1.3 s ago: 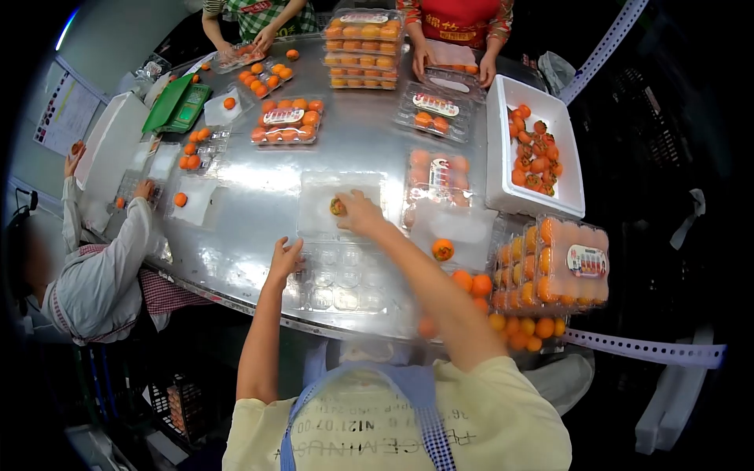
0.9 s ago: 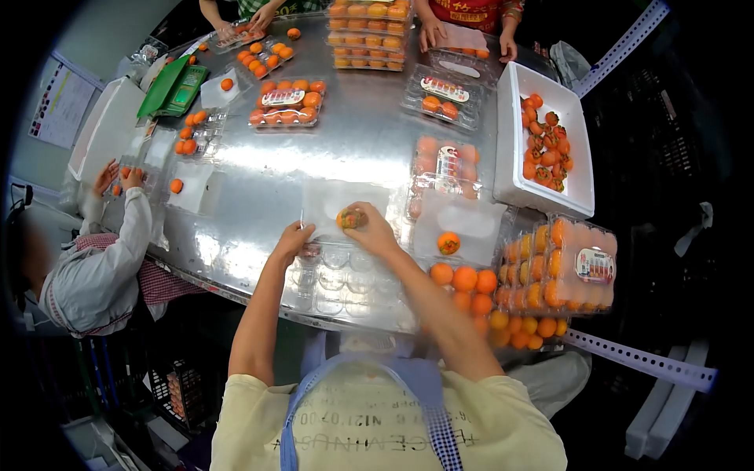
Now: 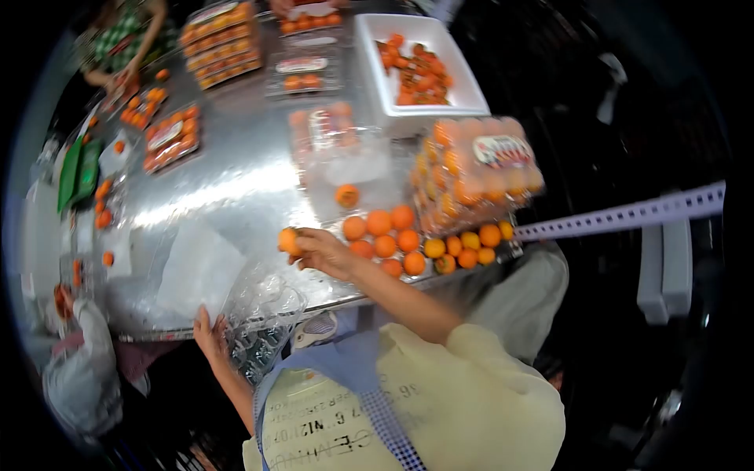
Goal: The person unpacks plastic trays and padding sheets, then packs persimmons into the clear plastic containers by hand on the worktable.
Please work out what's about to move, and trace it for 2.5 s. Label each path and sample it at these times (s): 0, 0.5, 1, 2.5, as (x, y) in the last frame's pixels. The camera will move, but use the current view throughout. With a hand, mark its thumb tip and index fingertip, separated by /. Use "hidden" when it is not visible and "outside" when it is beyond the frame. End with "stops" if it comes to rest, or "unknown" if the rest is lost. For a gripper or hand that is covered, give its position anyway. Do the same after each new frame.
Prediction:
yellow-orange persimmon: (290, 241) (332, 251) (281, 268) (282, 298)
open clear plastic clamshell with padding sheet: (233, 300) (265, 272) (240, 255) (245, 250)
left hand: (201, 309)/(203, 307) (219, 261)/(214, 263) (209, 236)/(209, 246) (211, 231)/(211, 244)
right hand: (298, 240)/(285, 238) (329, 264)/(329, 241) (281, 280)/(286, 253) (286, 311)/(282, 284)

